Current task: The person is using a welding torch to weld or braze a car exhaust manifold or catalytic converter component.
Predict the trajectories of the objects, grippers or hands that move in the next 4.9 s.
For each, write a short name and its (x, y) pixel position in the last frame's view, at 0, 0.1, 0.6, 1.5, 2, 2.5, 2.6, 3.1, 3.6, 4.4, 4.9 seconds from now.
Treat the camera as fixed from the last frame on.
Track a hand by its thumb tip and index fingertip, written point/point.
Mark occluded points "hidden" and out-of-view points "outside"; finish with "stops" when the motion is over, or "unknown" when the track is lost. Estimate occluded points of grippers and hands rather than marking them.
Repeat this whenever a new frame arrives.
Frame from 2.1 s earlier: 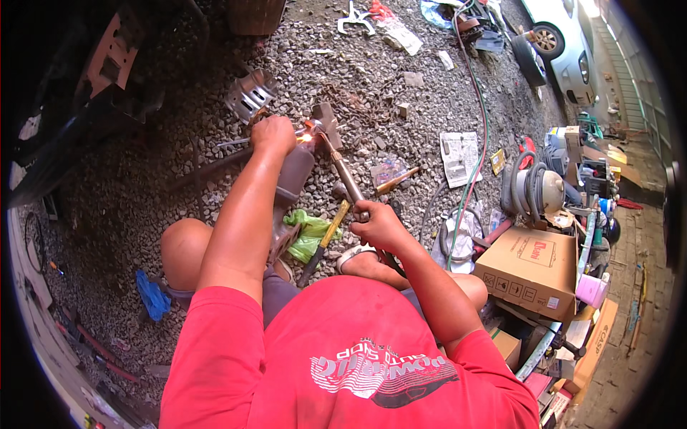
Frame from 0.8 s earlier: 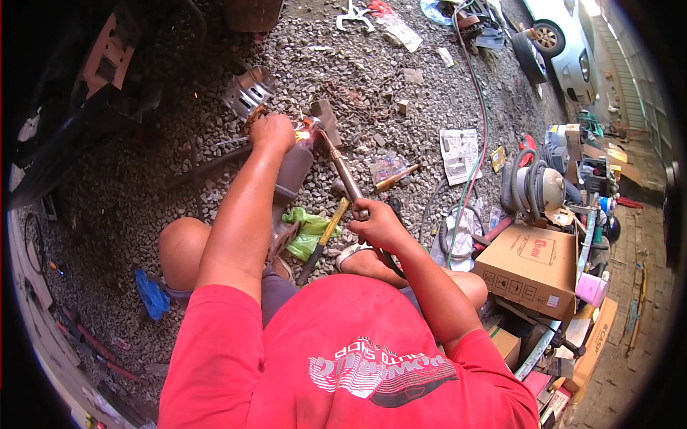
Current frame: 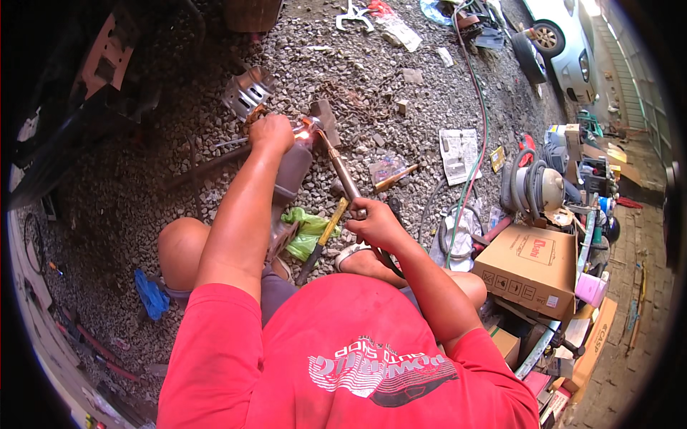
gas welding torch: (343, 175) (345, 175) (345, 175) (347, 175) (364, 187) (360, 186) (356, 184) (346, 173) stops
folded metal filler wire: (233, 142) (235, 141) (234, 141) (235, 158) (264, 95) (219, 135) (225, 126) (252, 116) (257, 120) stops
left hand: (290, 134)/(280, 130) (289, 133)/(282, 130) (283, 132)/(281, 131) (281, 130)/(275, 129) (247, 101)/(243, 114) (219, 148)/(223, 150) (226, 138)/(227, 144) (243, 124)/(243, 130) (250, 126)/(247, 130) stops
right hand: (351, 224)/(351, 217) (352, 225)/(351, 217) (351, 225)/(351, 218) (349, 224)/(350, 216) (363, 235)/(375, 235) (359, 234)/(372, 232) (354, 232)/(368, 231) (347, 224)/(360, 223) stops

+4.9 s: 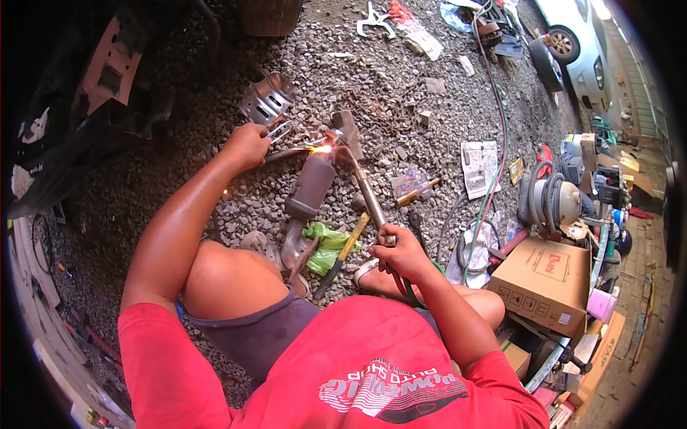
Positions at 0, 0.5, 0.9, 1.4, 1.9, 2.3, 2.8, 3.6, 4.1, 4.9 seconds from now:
gas welding torch: (369, 197) (370, 198) (368, 198) (368, 199) (369, 198) (369, 198) (368, 199) (369, 197) (413, 211) (448, 217)
folded metal filler wire: (279, 131) (283, 131) (281, 130) (282, 131) (284, 131) (285, 132) (284, 130) (272, 135) (327, 222) (294, 234)
left hand: (271, 139)/(269, 143) (273, 139)/(272, 142) (273, 139)/(272, 143) (273, 139)/(274, 142) (274, 139)/(274, 140) (275, 140)/(275, 141) (274, 139)/(273, 138) (255, 149)/(253, 149) (314, 244)/(306, 236) (280, 250)/(273, 243)
right hand: (372, 249)/(382, 247) (371, 248)/(382, 247) (371, 248)/(378, 246) (370, 249)/(377, 246) (370, 247)/(378, 245) (371, 249)/(377, 246) (371, 249)/(377, 245) (368, 245)/(377, 241) (403, 260)/(418, 259) (429, 261)/(434, 258)

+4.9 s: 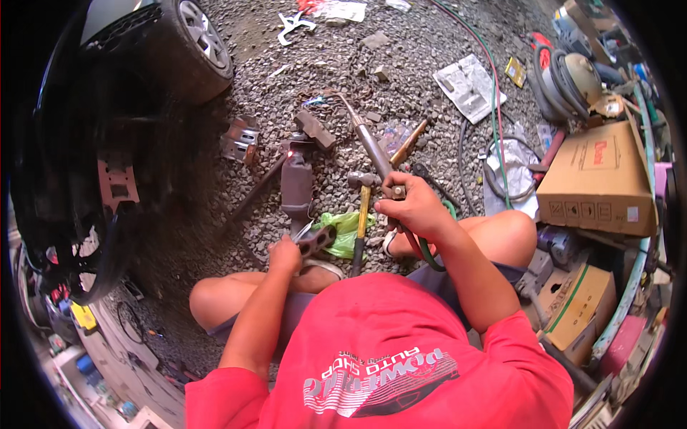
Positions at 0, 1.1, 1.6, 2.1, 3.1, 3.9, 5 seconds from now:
gas welding torch: (375, 153) (329, 191) (325, 203) stops
folded metal filler wire: (303, 232) (237, 191) (243, 180) (244, 170) stops
left hand: (294, 248)/(289, 245) (239, 208)/(242, 207) (237, 187)/(241, 195) (239, 180)/(237, 186) (238, 172)/(234, 180) stops
right hand: (376, 204)/(384, 199) (333, 215)/(340, 209) (331, 216)/(334, 216) (318, 211)/(319, 213) (324, 213)/(324, 216) (320, 215)/(323, 216) (318, 226)/(327, 219)

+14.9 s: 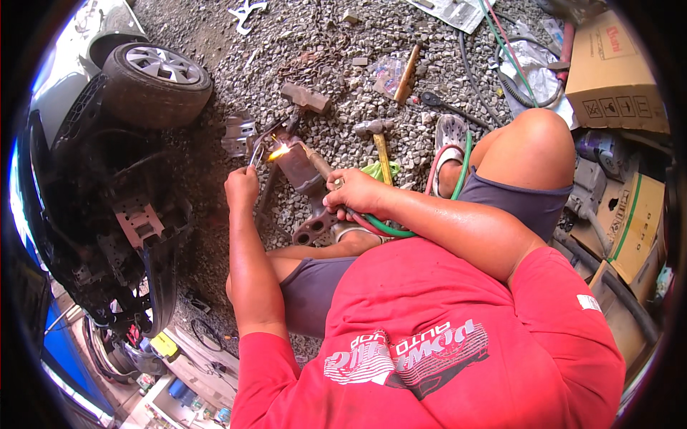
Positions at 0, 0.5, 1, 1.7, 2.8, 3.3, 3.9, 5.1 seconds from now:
gas welding torch: (322, 167) (322, 167) (321, 168) (322, 166) (323, 167) (323, 167) (324, 154) (295, 142)
folded metal filler wire: (256, 155) (256, 155) (256, 155) hidden (259, 154) (259, 154) (254, 147) (204, 172)
right hand: (325, 201)/(330, 191) (324, 202)/(329, 192) (324, 200)/(329, 191) (324, 201)/(329, 190) (324, 202)/(330, 192) (324, 202)/(330, 192) (326, 194)/(329, 184) (313, 193)/(322, 181)

